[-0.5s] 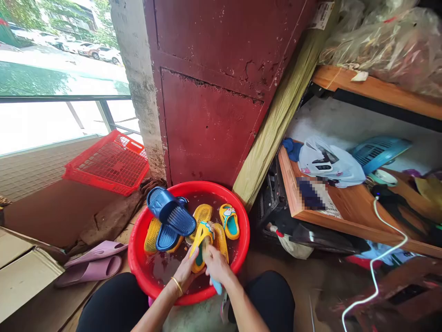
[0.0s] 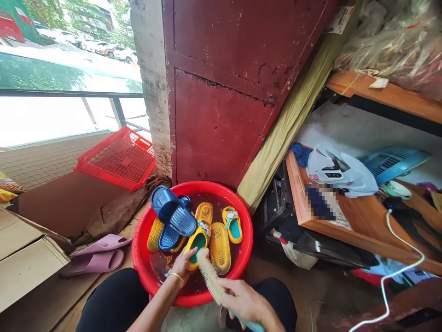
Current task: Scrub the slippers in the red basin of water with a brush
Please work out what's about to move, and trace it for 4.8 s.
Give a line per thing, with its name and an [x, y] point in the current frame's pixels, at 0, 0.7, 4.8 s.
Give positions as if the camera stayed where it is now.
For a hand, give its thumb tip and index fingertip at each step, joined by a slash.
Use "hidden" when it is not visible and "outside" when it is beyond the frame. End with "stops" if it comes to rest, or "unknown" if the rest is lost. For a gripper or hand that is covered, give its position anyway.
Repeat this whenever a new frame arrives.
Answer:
scrub brush with light blue handle: [215, 284] [204, 268] [209, 284]
right hand: [224, 296]/[216, 286] [207, 289]/[205, 268] [216, 301]/[207, 295]

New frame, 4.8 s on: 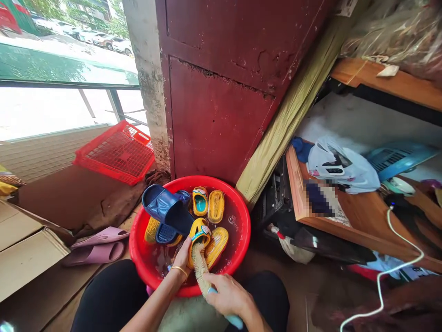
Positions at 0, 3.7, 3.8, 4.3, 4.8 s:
scrub brush with light blue handle: [204, 277] [213, 243] [202, 258] [196, 267] [235, 253]
yellow slipper with teal insole: [199, 239] hidden [187, 242] [185, 240] [193, 212]
right hand: [210, 293]/[202, 288] [210, 255]/[208, 242] [205, 266]/[200, 250] [204, 283]/[193, 267] [232, 252]/[232, 244]

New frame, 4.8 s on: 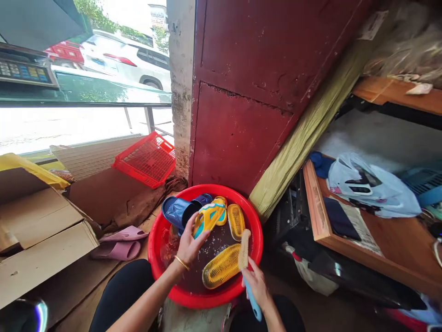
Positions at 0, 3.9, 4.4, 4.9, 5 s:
scrub brush with light blue handle: [246, 267] [243, 263] [251, 262] [232, 237] [220, 247]
yellow slipper with teal insole: [207, 219] [208, 203] stops
yellow slipper with blue insole: [236, 221] [236, 221] [232, 236] [210, 244] [208, 245]
left hand: [207, 230]/[199, 214] [241, 231]/[236, 230] [235, 230]/[232, 233] [207, 244]/[206, 239] [206, 243]/[205, 237]
right hand: [242, 266]/[243, 258] [244, 277]/[241, 266] [253, 272]/[249, 261] [233, 256]/[230, 240] [227, 268]/[223, 247]

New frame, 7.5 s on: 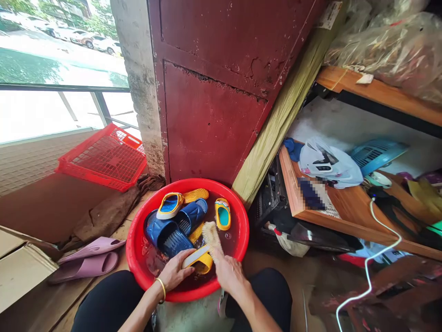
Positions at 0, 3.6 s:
scrub brush with light blue handle: [214, 245] [236, 235]
yellow slipper with blue insole: [198, 257] [230, 212]
left hand: [192, 267]/[196, 257] [232, 215]/[231, 221]
right hand: [220, 270]/[210, 254] [239, 240]/[234, 239]

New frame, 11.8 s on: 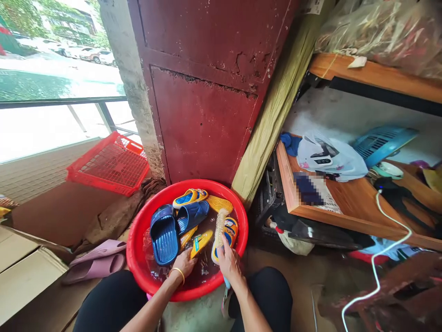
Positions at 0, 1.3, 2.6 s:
scrub brush with light blue handle: [221, 235] [189, 243] [212, 221]
yellow slipper with teal insole: [200, 243] [202, 231] [189, 239]
left hand: [198, 259]/[197, 253] [188, 256]/[196, 250] [182, 242]/[186, 246]
right hand: [221, 247]/[222, 235] [210, 254]/[203, 239] [218, 243]/[214, 228]

